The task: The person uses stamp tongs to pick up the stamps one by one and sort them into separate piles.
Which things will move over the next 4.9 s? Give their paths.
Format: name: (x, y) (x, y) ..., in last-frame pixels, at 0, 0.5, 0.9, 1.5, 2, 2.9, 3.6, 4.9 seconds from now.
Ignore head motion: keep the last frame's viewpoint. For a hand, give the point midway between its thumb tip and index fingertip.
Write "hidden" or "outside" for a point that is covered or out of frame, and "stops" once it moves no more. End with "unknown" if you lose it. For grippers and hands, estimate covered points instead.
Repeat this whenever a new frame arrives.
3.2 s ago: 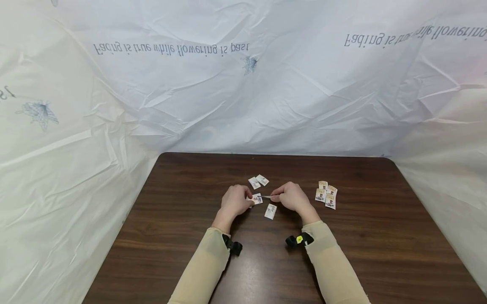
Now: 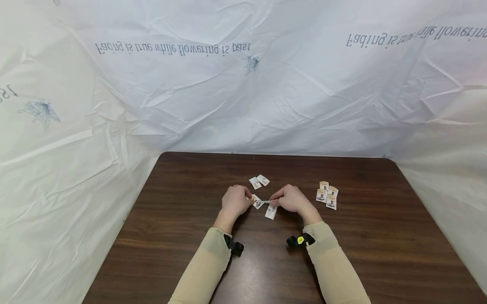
metal stamp tongs: (269, 202) (269, 201) (273, 201) (270, 202) (267, 199) (266, 202) (267, 201) (281, 198)
orange and white stamp: (257, 202) (257, 202) (257, 203) (258, 201) (257, 201) (258, 202) (257, 202) (269, 194)
left hand: (253, 202) (255, 203) (255, 203) (254, 203) (254, 203) (256, 203) (257, 204) (259, 189)
right hand: (273, 202) (274, 203) (277, 203) (274, 202) (271, 200) (271, 202) (272, 202) (288, 200)

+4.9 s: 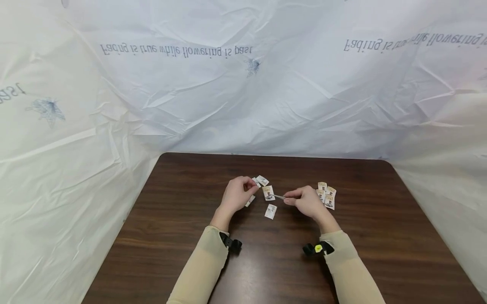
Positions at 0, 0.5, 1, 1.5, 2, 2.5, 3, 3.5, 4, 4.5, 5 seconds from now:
metal stamp tongs: (281, 198) (314, 209) (332, 210) (332, 210) (333, 210) (336, 211) (333, 207) (295, 215) (283, 219) stops
orange and white stamp: (269, 193) (301, 202) (318, 203) stops
left hand: (259, 189) (259, 189) (261, 188) (261, 187) (260, 187) (255, 183) (248, 184) (265, 208) (270, 213) stops
right hand: (287, 199) (319, 212) (338, 214) (339, 215) (341, 215) (345, 215) (338, 211) (302, 220) (288, 224) (287, 224) (285, 225)

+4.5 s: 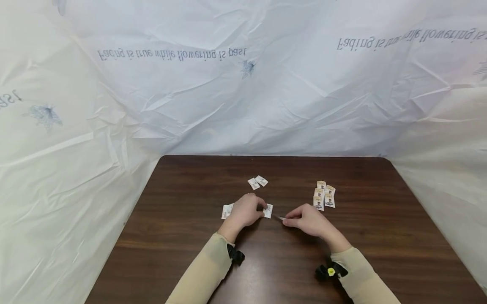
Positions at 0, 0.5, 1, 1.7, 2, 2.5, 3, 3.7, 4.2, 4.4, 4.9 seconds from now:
metal stamp tongs: (281, 219) (279, 219) (277, 220) (274, 219) (276, 215) (279, 214) (280, 214) (276, 211) (273, 215) (273, 215) (286, 198)
small white stamp: (267, 211) (264, 211) (263, 213) (264, 212) (265, 212) (269, 213) (269, 216) (266, 214) (264, 214) (264, 213) (275, 198)
left hand: (267, 213) (265, 214) (265, 212) (264, 211) (264, 212) (266, 215) (269, 216) (264, 219) (265, 219) (265, 218) (254, 198)
right hand: (286, 224) (283, 225) (283, 226) (277, 224) (279, 219) (283, 218) (284, 218) (280, 215) (278, 220) (278, 218) (291, 202)

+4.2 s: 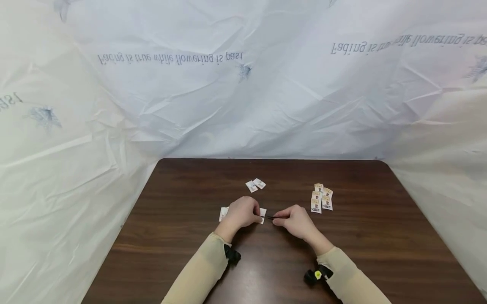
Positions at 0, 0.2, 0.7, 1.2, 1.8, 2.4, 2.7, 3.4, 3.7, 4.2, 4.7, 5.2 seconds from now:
metal stamp tongs: (271, 217) (271, 217) (283, 200) (284, 199) (280, 194) (260, 202) (259, 201) (257, 202) (259, 200) (257, 201) (254, 205) (253, 206)
small white stamp: (261, 215) (261, 215) (272, 199) (272, 198) stops
left hand: (262, 222) (262, 220) (252, 200) (251, 198) (246, 200) (246, 206) stops
right hand: (275, 222) (275, 220) (289, 204) (290, 201) (284, 197) (264, 205) (263, 204) (261, 206) (264, 204) (262, 205) (258, 208) (255, 209)

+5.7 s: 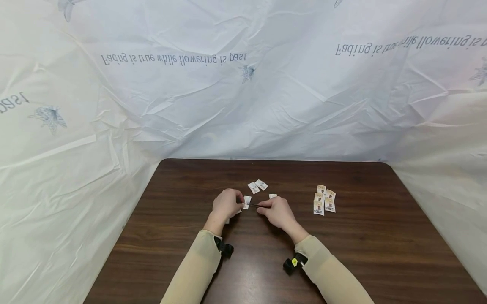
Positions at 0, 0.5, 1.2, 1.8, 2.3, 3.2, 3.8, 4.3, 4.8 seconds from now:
metal stamp tongs: (256, 206) (257, 204) (287, 210) (291, 211) (293, 212) (289, 210) (261, 222) (242, 221) (239, 222)
small white stamp: (247, 203) (247, 198) (277, 203) (281, 205) stops
left hand: (245, 206) (247, 202) (249, 199) (249, 199) (249, 199) (239, 201) (225, 218) stops
right hand: (258, 209) (261, 208) (292, 214) (296, 215) (300, 216) (291, 214) (264, 224) (245, 223) (243, 225)

